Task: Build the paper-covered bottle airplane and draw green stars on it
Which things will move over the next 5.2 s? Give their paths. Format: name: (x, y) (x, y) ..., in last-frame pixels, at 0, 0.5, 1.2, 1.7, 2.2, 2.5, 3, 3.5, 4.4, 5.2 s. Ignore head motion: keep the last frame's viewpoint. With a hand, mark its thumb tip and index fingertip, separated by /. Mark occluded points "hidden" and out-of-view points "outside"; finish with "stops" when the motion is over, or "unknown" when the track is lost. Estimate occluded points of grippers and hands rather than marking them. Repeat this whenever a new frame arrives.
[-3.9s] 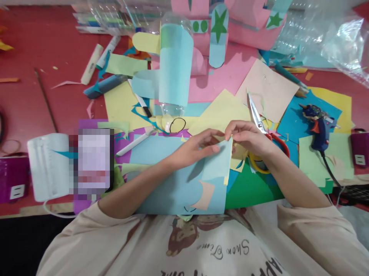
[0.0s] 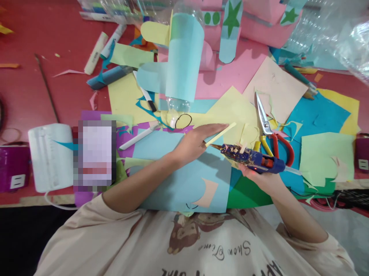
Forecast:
dark blue hot glue gun: (254, 158) (257, 157) (261, 154) (262, 153) (265, 150) (267, 149) (270, 146) (273, 144) (278, 147) (263, 153)
left hand: (198, 144)/(229, 127) (211, 139)/(229, 127) (213, 139)/(229, 127) (213, 139)/(229, 127) (214, 139)/(230, 127) (215, 140)/(230, 127) (214, 140)/(231, 127) (212, 141)/(230, 128) (214, 141)/(231, 128) (211, 138)/(229, 128)
right hand: (240, 164)/(241, 165) (243, 164)/(247, 170) (246, 162)/(250, 167) (247, 161)/(251, 167) (250, 159)/(253, 165) (251, 159)/(254, 164) (254, 157)/(256, 162) (256, 155)/(259, 159) (258, 154)/(260, 160) (248, 161)/(251, 167)

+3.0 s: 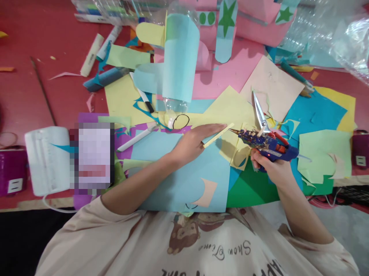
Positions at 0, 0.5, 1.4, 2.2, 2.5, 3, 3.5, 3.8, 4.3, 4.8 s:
dark blue hot glue gun: (268, 145) (271, 143) (275, 145) (261, 151) (262, 151) (263, 151) (301, 139) (351, 127) (339, 134) (339, 134)
left hand: (212, 140)/(229, 127) (211, 140)/(228, 127) (212, 141)/(228, 127) (209, 138)/(227, 127) (208, 138)/(228, 127) (210, 138)/(228, 128) (213, 137)/(226, 123) (214, 131)/(209, 140) (213, 127)/(214, 132) unknown
right hand: (252, 156)/(255, 161) (254, 154)/(258, 158) (256, 153)/(258, 159) (246, 160)/(250, 166) (247, 160)/(249, 164) (247, 160)/(250, 165) (278, 144)/(280, 146) (337, 135)/(342, 136) (303, 131)/(296, 132) (230, 123)/(227, 128)

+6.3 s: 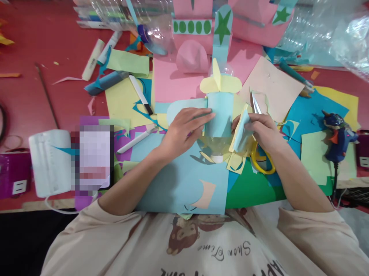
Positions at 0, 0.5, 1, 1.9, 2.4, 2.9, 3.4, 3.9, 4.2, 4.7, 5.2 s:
light blue paper wing with yellow edge: (242, 131) (238, 138) (238, 148) (230, 152) (249, 138) (250, 127) (246, 125) stops
paper-covered bottle airplane: (219, 115) (211, 119) (209, 123) (207, 123) stops
left hand: (203, 127)/(217, 116) (203, 125)/(207, 104) (198, 124)/(196, 100) (195, 111)/(188, 118) (193, 113)/(185, 119) (190, 113)/(185, 119) (189, 115)/(185, 120) stops
right hand: (244, 127)/(236, 127) (239, 132)/(228, 133) (238, 138)/(227, 139) (232, 143)/(225, 147) (246, 130)/(241, 134) (232, 114)/(240, 122) (227, 112)/(231, 117) stops

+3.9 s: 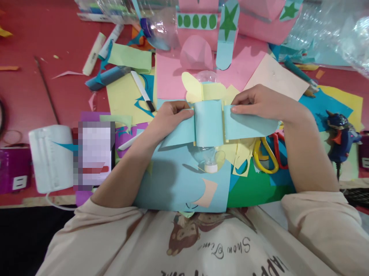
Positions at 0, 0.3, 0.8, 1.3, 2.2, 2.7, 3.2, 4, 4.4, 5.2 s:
light blue paper wing with yellow edge: (249, 123) (249, 123) (249, 124) (249, 124) (248, 125) (248, 126) (247, 128) (247, 128) (244, 101) (240, 60)
paper-covered bottle airplane: (209, 123) (210, 124) (209, 124) (209, 124) (210, 123) (210, 124) (211, 126) (212, 126) (208, 111) (201, 105)
left hand: (193, 113)/(189, 118) (194, 113)/(188, 118) (194, 114)/(189, 118) (194, 114)/(189, 118) (194, 113)/(189, 118) (195, 113)/(190, 119) (198, 119)/(194, 120) (200, 118)/(196, 118) (191, 106)/(185, 109) (183, 99)/(185, 101)
right hand: (230, 110)/(232, 116) (230, 111)/(232, 116) (230, 111)/(232, 116) (231, 111)/(231, 116) (230, 112)/(232, 118) (228, 113)/(231, 118) (225, 117)/(232, 121) (224, 118)/(231, 122) (286, 67)/(282, 78) (228, 135)/(226, 133)

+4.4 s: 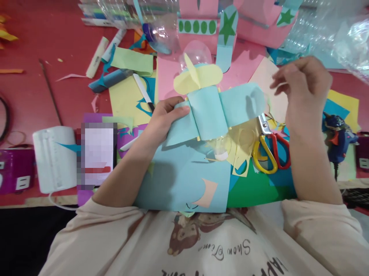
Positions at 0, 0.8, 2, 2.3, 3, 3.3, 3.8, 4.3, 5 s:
light blue paper wing with yellow edge: (243, 103) (239, 64) (244, 120) (238, 124) (234, 117) (234, 117) (235, 119) stops
paper-covered bottle airplane: (208, 113) (201, 106) (205, 123) (207, 123) (203, 124) (204, 123) (205, 123) stops
left hand: (192, 108)/(186, 110) (184, 101)/(186, 103) (196, 108)/(188, 103) (197, 118)/(188, 106) (191, 130)/(183, 130) (192, 130)/(187, 129) (193, 130)/(189, 128) stops
right hand: (282, 70)/(279, 81) (228, 136)/(226, 134) (232, 156)/(233, 161) (229, 132)/(222, 121) (221, 141)/(214, 125) (225, 136)/(225, 136) (224, 136)/(233, 143) (227, 138)/(236, 144) (227, 139)/(235, 144)

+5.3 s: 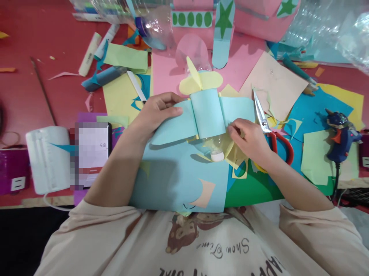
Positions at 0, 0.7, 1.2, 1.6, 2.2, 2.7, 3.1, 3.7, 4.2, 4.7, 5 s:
light blue paper wing with yellow edge: (238, 110) (231, 102) (233, 94) (218, 68) (197, 62) (197, 72) (195, 68) (218, 94) (202, 75) stops
paper-covered bottle airplane: (208, 113) (200, 102) (199, 92) (183, 64) (164, 68) (163, 74) (159, 70) (189, 88) (165, 80) stops
pale yellow paper sheet: (230, 94) (230, 94) (230, 94) (224, 125) (228, 127) (299, 61) (303, 50) (284, 59) (285, 61) (264, 87) (245, 136)
yellow paper cutout with black-outlined ovals: hidden (196, 146) (204, 127) (210, 113) (192, 99) (190, 107) (188, 112) (188, 112) (188, 112) (190, 128) (187, 129)
large light blue paper sheet: (179, 174) (179, 174) (179, 174) (179, 174) (179, 174) (179, 174) (179, 174) (179, 174) (181, 170) (192, 164) (192, 163)
left hand: (189, 110)/(184, 106) (204, 133)/(210, 101) (213, 148)/(220, 119) (204, 127)/(207, 100) (195, 118)/(187, 114) (188, 119)/(193, 123) (193, 128)/(193, 92) (184, 122)/(208, 111) (203, 176)/(208, 153) (211, 157)/(212, 135) (197, 139)/(198, 138)
right hand: (229, 127)/(238, 136) (230, 128)/(223, 108) (234, 121)/(240, 100) (238, 120)/(238, 100) (253, 108)/(254, 107) (302, 88)/(309, 89) (318, 86)/(320, 82) (310, 86)/(316, 86) (308, 86)/(313, 83) (299, 89)/(303, 85) (264, 109)/(263, 101)

